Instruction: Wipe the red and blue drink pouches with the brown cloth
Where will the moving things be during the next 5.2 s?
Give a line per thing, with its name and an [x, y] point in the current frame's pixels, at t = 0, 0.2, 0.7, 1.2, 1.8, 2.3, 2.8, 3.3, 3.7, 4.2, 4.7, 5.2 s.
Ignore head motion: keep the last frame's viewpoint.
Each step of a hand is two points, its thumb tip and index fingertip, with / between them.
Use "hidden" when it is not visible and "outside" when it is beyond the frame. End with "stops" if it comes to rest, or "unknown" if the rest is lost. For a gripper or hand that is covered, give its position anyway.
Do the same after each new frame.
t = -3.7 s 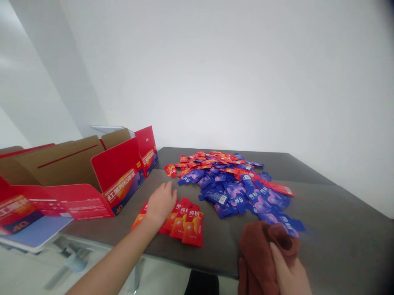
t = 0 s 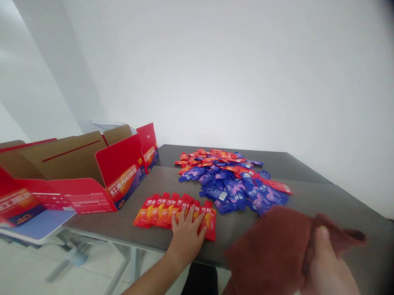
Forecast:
brown cloth: hidden [303, 231] [259, 213] [278, 207] [273, 202] [265, 221] [254, 222] [254, 222] [254, 222] [261, 230] [265, 220] [235, 241]
red drink pouch: [278, 187] [278, 187] [278, 187] [278, 187] [278, 187] [278, 187] [282, 182] [291, 181] [276, 216] [237, 246] [208, 236] [254, 294]
left hand: [204, 227]/[204, 214] [203, 226]/[204, 214] [217, 201]/[214, 187] [238, 192]/[237, 183] [228, 198]/[226, 192] [232, 247]/[238, 221] [254, 282]/[258, 249] [252, 272]/[259, 250] [243, 254]/[252, 236] [234, 272]/[240, 277] [208, 257]/[212, 255] outside

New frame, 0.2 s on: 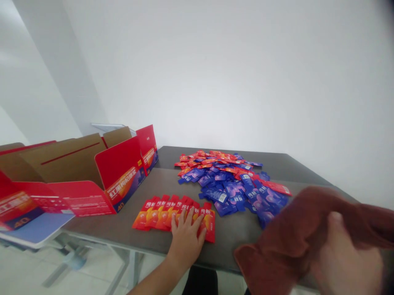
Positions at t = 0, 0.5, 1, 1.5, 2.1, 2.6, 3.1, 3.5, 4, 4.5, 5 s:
brown cloth: [303, 234] [259, 215] [278, 209] [272, 204] [264, 223] [254, 224] [254, 224] [254, 224] [261, 232] [265, 222] [235, 243]
red drink pouch: [277, 188] [277, 188] [277, 188] [277, 188] [277, 188] [281, 184] [290, 182] [275, 218] [237, 249] [208, 239] outside
left hand: [203, 228]/[204, 216] [217, 203]/[214, 188] [238, 194]/[237, 184] [228, 200]/[226, 194] [232, 250]/[238, 223] [254, 285]/[258, 251] [253, 275]/[259, 253] [243, 257]/[252, 238] [234, 275]/[240, 280] [207, 261]/[212, 258] outside
right hand: [328, 222]/[328, 218] [229, 211]/[223, 202] [255, 197]/[249, 190] [283, 193]/[281, 181] [253, 242]/[245, 222] [284, 180]/[286, 179] [288, 178]/[290, 180] [271, 206]/[267, 208] [255, 235]/[254, 216] [274, 222]/[276, 221] [248, 236]/[248, 225]

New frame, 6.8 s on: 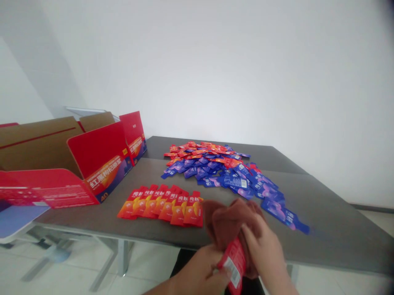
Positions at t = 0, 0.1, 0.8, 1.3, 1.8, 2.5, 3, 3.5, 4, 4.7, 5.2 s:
brown cloth: [229, 223] [257, 214] [256, 223] [249, 238] [249, 236] [249, 238] [248, 233] [250, 231] [245, 232] [259, 230] [244, 247]
red drink pouch: [233, 264] [234, 245] [211, 212] stops
red drink pouch: hidden hidden hidden [250, 168] [250, 168] [259, 169] [275, 198] [287, 238] [263, 236] [250, 217] [246, 211]
blue drink pouch: [288, 217] [288, 217] [288, 217] [274, 209] [291, 219] hidden hidden [305, 226] stops
left hand: [240, 272]/[242, 285] [227, 257]/[232, 274] [238, 253]/[236, 211] [241, 255]/[253, 244] [239, 255]/[249, 243] [235, 257]/[248, 241] [232, 252]/[243, 224] [236, 221]/[236, 201] [248, 238]/[249, 216] [256, 259]/[255, 237] unknown
right hand: [243, 224]/[244, 215] [257, 210]/[259, 205] [271, 214]/[263, 209] [263, 188]/[265, 182] [275, 194]/[274, 192] [257, 179]/[260, 177] [274, 193]/[254, 198] [266, 231]/[257, 214] [258, 251]/[261, 219] unknown

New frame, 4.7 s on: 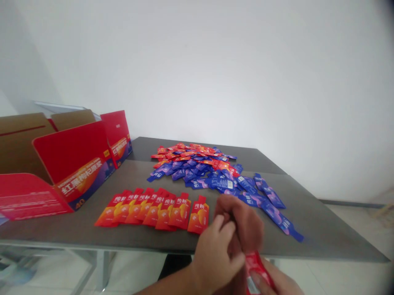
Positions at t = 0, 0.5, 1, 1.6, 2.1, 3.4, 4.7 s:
brown cloth: [241, 229] [230, 247] [218, 265] [203, 239] [203, 239] [205, 233] [203, 233]
red drink pouch: [234, 217] [230, 211] [210, 221] stops

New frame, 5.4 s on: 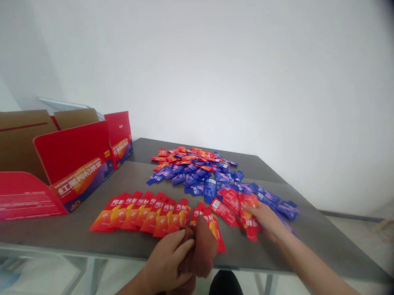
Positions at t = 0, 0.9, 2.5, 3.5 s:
brown cloth: [199, 251] [239, 279] [201, 294] [160, 284]
red drink pouch: [249, 215] hidden [230, 261] [159, 213]
red drink pouch: [233, 202] [233, 202] [233, 202] [230, 212]
left hand: [187, 266]/[194, 243] [222, 289]/[227, 260] outside outside/[159, 270]

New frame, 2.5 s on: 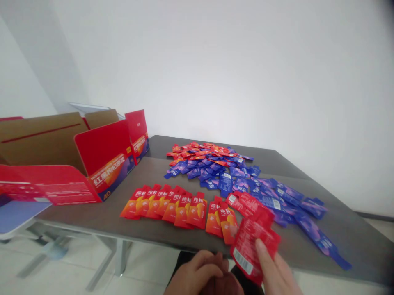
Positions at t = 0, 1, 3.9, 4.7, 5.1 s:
brown cloth: [222, 280] [183, 267] [178, 258] [142, 239] [142, 240]
red drink pouch: [251, 252] [178, 204] [178, 204] hidden hidden
red drink pouch: [257, 212] [249, 205] hidden [175, 208] [187, 196]
left hand: outside/[226, 283] [171, 281]/[182, 254] [172, 258]/[177, 233] [142, 203]/[142, 195] [132, 218]/[131, 205]
right hand: [246, 243]/[237, 229] [249, 202]/[246, 199] unknown

